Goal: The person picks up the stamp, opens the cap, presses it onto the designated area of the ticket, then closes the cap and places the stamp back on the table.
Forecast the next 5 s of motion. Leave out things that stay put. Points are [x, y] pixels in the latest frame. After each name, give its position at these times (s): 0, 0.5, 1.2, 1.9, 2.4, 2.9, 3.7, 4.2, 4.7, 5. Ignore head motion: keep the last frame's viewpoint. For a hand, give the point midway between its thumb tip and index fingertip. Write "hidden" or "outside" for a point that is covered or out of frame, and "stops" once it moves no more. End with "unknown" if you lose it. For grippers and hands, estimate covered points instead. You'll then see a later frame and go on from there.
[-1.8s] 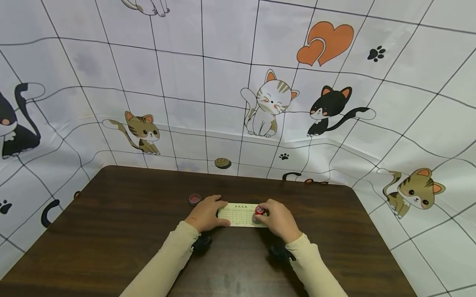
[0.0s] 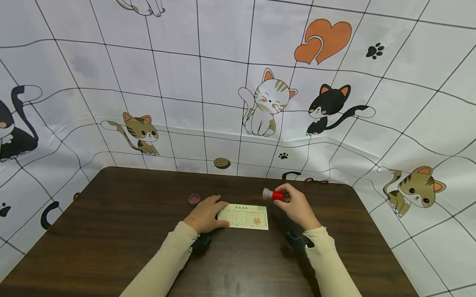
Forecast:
red and gray stamp: [273, 195] [272, 195] [271, 194] [269, 195] [268, 196] [267, 197] [264, 198] [263, 198] stops
round translucent stamp cap: [194, 200] [194, 200] [194, 199] [194, 199] [194, 199] [197, 200] [215, 199] [225, 194] [226, 192] [230, 191]
left hand: [227, 213] [227, 213] [207, 194] [196, 199] [196, 200] [199, 201] [218, 200] [227, 195] [228, 193] [231, 192]
right hand: [272, 196] [271, 196] [270, 195] [268, 197] [267, 198] [266, 199] [263, 199] [262, 199] stops

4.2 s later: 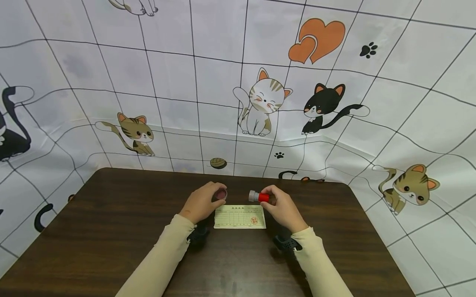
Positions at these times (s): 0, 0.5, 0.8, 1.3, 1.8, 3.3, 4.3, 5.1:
red and gray stamp: [260, 197] [258, 196] [256, 196] [253, 195] [250, 196] [249, 200] stops
round translucent stamp cap: [221, 194] [222, 192] [226, 191] [227, 192] [231, 195] [237, 199] [238, 199] [237, 203]
left hand: [223, 195] [224, 194] [227, 192] [231, 189] [232, 196] [237, 200] [238, 201] [238, 204]
right hand: [258, 199] [257, 198] [255, 198] [252, 197] [249, 198] [246, 202] stops

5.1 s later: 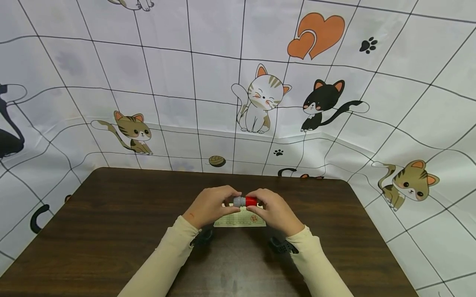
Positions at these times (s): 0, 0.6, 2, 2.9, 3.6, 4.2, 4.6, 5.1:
red and gray stamp: [249, 201] [249, 199] [251, 197] [251, 199] [250, 201] [251, 199] [251, 196] [258, 191]
round translucent stamp cap: [237, 201] [238, 198] [239, 196] [238, 199] [238, 201] [238, 197] [238, 195] [247, 190]
left hand: [237, 202] [238, 200] [238, 198] [239, 201] [238, 201] [238, 198] [238, 196] [226, 204]
right hand: [244, 203] [244, 202] [245, 200] [245, 202] [244, 203] [246, 200] [248, 198] [256, 193]

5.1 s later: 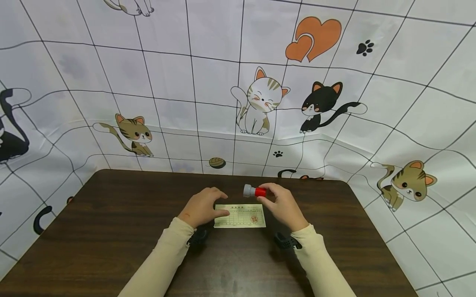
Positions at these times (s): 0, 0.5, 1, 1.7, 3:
red and gray stamp: [258, 191] [262, 193] [263, 193] [269, 191] hidden
round translucent stamp cap: [247, 191] [252, 192] [253, 192] [259, 191] hidden
right hand: [255, 194] [259, 195] [260, 195] [266, 191] unknown

